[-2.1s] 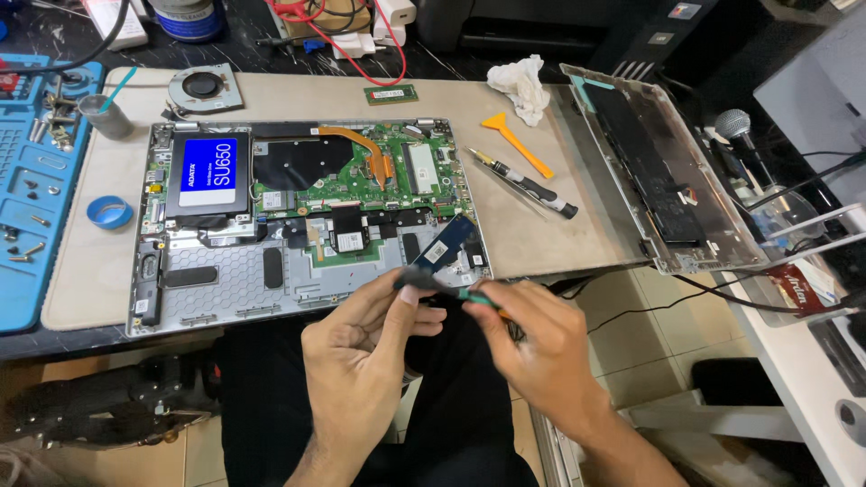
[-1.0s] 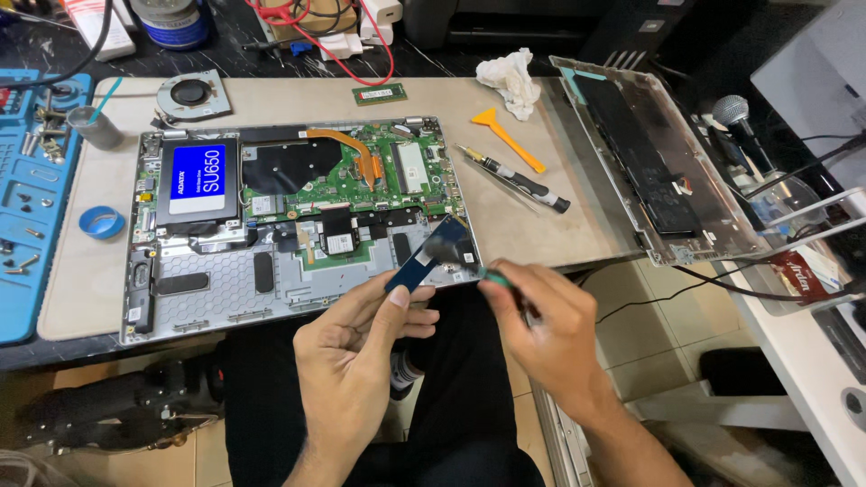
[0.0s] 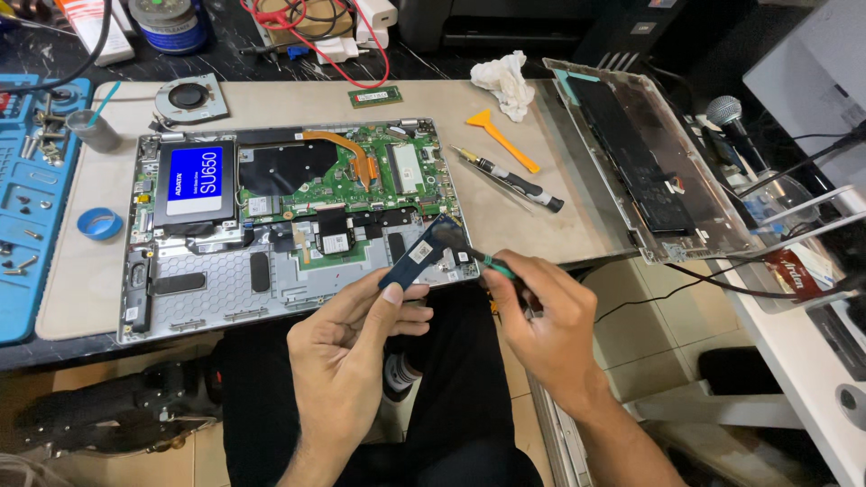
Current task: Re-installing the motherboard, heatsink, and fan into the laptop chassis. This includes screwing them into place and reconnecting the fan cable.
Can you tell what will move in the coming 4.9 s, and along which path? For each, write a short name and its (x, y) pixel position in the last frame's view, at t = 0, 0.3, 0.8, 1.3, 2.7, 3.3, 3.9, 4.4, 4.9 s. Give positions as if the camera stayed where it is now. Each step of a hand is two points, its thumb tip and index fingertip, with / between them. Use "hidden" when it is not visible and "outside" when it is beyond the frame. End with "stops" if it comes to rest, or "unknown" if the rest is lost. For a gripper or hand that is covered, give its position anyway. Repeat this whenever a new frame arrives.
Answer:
M.2 SSD stick, blue with white label: (419, 254) (420, 256) (423, 258) (459, 265) (430, 271) (431, 264) (432, 266) (434, 269) (427, 274)
green and black handled brush: (498, 266) (478, 282) (519, 262) (534, 258) (498, 262) (480, 283) (476, 286) (469, 293) (546, 198)
left hand: (394, 292)/(404, 271) (396, 295)/(404, 273) (397, 296)/(401, 268) (435, 306)/(438, 289) (409, 298)/(414, 274) stops
right hand: (489, 272)/(493, 264) (468, 290)/(472, 276) (507, 269)/(496, 258) (464, 260)/(471, 315) (508, 264)/(506, 268) (485, 289)/(485, 283) (482, 291)/(484, 282) (478, 294)/(484, 288) (544, 220)/(553, 194)

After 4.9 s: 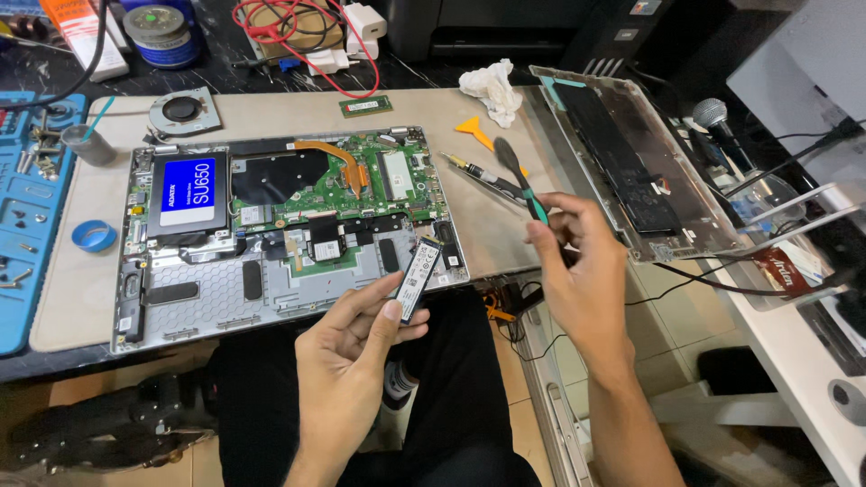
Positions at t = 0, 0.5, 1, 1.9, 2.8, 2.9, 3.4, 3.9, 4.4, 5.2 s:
M.2 SSD stick, blue with white label: (417, 279) (413, 279) (407, 301) (300, 388) (280, 417) (267, 414) (238, 443) (178, 445) (118, 459) (129, 463)
green and black handled brush: (533, 203) (506, 130) (513, 157) stops
orange air blow gun with coiled hose: hidden hidden hidden (292, 371) (302, 366) (293, 375) (301, 418) (301, 449) (263, 477) outside
left hand: (397, 306)/(401, 275) (394, 305)/(401, 273) (381, 324)/(397, 299) (305, 408)/(298, 405) (282, 429)/(281, 426) (270, 424)/(273, 419) (242, 449)/(244, 442) (181, 465)/(178, 456) (108, 486)/(123, 448) outside/(132, 451)
right hand: (531, 224)/(539, 199) (514, 147)/(526, 151) (471, 173)/(465, 180) (303, 419)/(296, 387) (305, 373)/(291, 365) (291, 380)/(293, 378) (281, 424)/(312, 375) (275, 472)/(287, 477) outside outside

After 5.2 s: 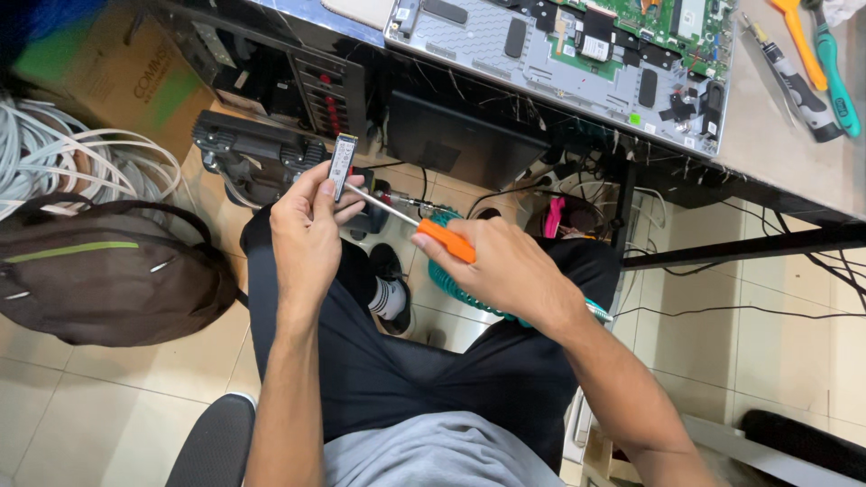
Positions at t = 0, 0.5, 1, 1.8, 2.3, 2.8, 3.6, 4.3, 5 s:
M.2 SSD stick, blue with white label: (341, 165) (340, 163) (335, 177) (341, 189) (343, 190) (346, 193) (347, 176) (348, 178) (340, 196)
orange air blow gun with coiled hose: (444, 239) (448, 236) (461, 243) (476, 231) (481, 223) (483, 224) (474, 225) (480, 223) (490, 249)
left hand: (326, 180)/(343, 158) (324, 180)/(343, 157) (335, 181)/(361, 170) (326, 156)/(358, 201) (333, 158)/(362, 201) (338, 161)/(365, 204) (327, 177)/(339, 174) (328, 178)/(343, 173) (351, 197)/(369, 188)
right hand: (421, 238)/(456, 270) (424, 237)/(461, 268) (431, 247)/(466, 276) (448, 240)/(492, 270) (449, 229)/(498, 260) (453, 227)/(497, 263) (436, 223)/(480, 260) (447, 220)/(491, 259) (453, 260)/(504, 286)

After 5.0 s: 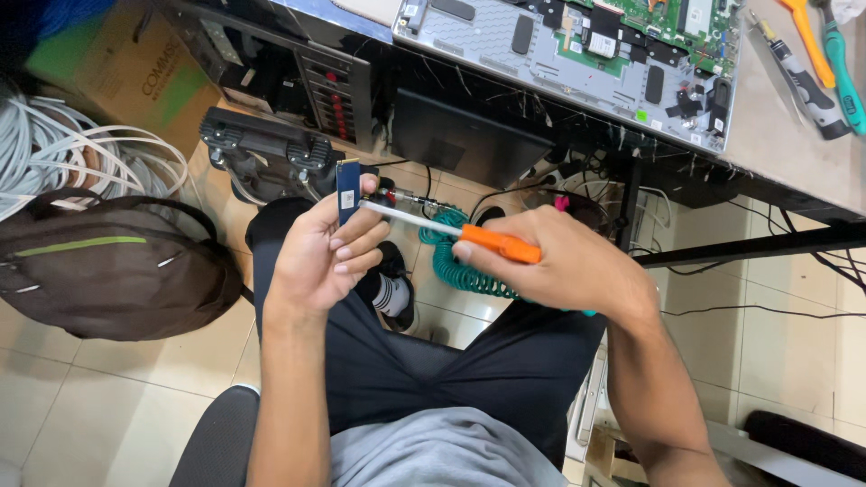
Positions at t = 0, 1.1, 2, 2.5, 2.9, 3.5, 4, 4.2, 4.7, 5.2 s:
M.2 SSD stick, blue with white label: (348, 191) (376, 205) (397, 218) (481, 182) (626, 160) (774, 69) (789, 63) (768, 66) (764, 68) (736, 83)
orange air blow gun with coiled hose: (497, 243) (435, 196) (428, 199) (475, 166) (475, 166) hidden hidden hidden hidden hidden
left hand: (358, 192)/(377, 183) (370, 199)/(383, 196) (394, 215)/(403, 218) (476, 179)/(482, 187) (625, 164)/(617, 161) (766, 73)/(747, 73) (709, 48)/(723, 22) (758, 92)/(759, 52) (764, 95)/(773, 72) (748, 104)/(754, 86)
right hand: (460, 254)/(510, 281) (415, 195)/(418, 207) (410, 206)/(432, 195) (505, 172)/(478, 178) (620, 194)/(630, 169) (764, 90)/(768, 95) (789, 82)/(801, 85) (777, 81)/(787, 78) (749, 105)/(759, 77) (723, 137)/(723, 92)

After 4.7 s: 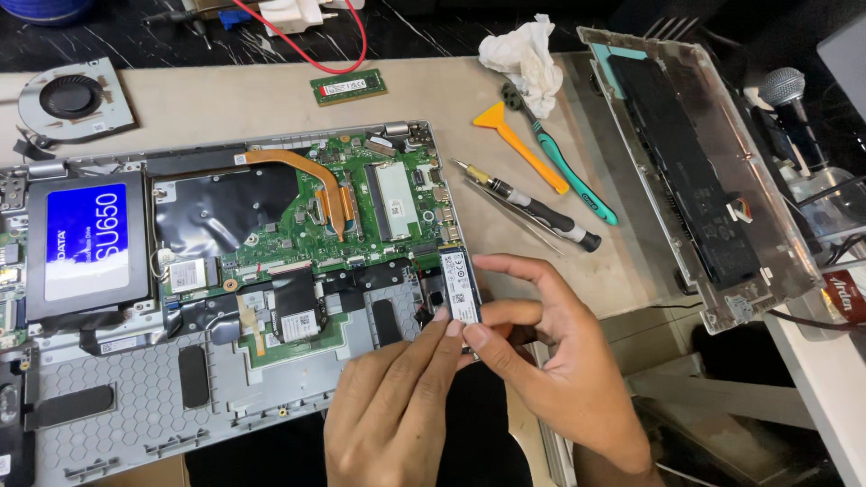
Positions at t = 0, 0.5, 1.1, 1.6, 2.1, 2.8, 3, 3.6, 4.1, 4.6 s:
M.2 SSD stick, blue with white label: (460, 287) (447, 296) (439, 296) stops
left hand: (469, 338)/(458, 323) (460, 351)/(454, 328) (439, 345)/(442, 324) (437, 350)/(440, 320) (425, 350)/(436, 323) (421, 352)/(433, 327) (428, 351)/(427, 327) (432, 356)/(427, 327) (442, 350)/(429, 325) (440, 348)/(429, 327)
right hand: (466, 332)/(472, 266) (470, 349)/(452, 279) (457, 357)/(452, 280) (454, 357)/(452, 282) (451, 350)/(448, 283) (456, 347)/(444, 288) (454, 345)/(441, 293) stops

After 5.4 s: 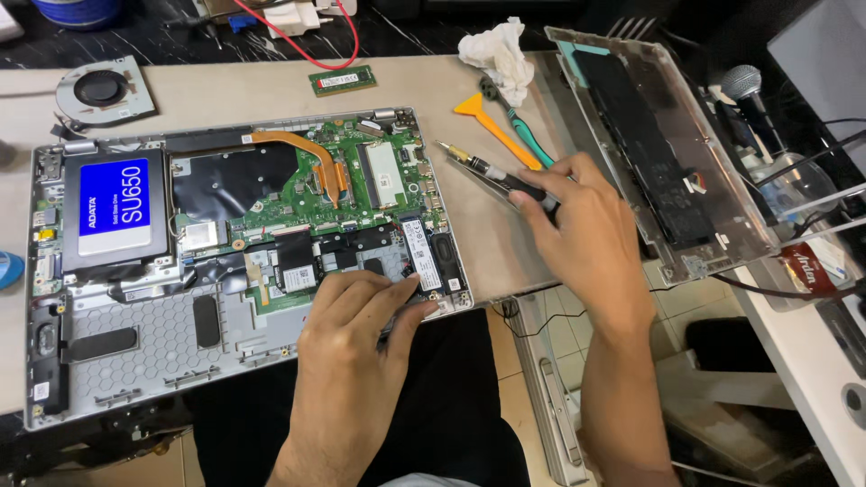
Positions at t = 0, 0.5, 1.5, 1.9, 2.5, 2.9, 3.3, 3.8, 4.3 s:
black and grey precision screwdriver: (503, 180) (505, 154) (527, 160) (541, 142) (482, 240) (447, 251) (449, 260) (449, 259) (470, 255)
thin metal tweezers: (484, 185) (484, 185) (482, 159) (490, 162) (508, 169) stops
left hand: (431, 303)/(417, 275) (452, 298)/(427, 260) (508, 240)/(515, 188) (525, 228)/(539, 170) (415, 234)/(409, 224) (337, 246)/(360, 251) (311, 268)/(322, 260) (329, 264)/(345, 260) (332, 289)/(351, 235)
right hand: (519, 197)/(521, 174) (526, 172)/(537, 169) (535, 170)/(538, 169) (564, 160)/(568, 155) (496, 252)/(494, 235) (469, 263)/(465, 242) (492, 271)/(485, 249) (486, 271)/(481, 249) (500, 266)/(513, 244)

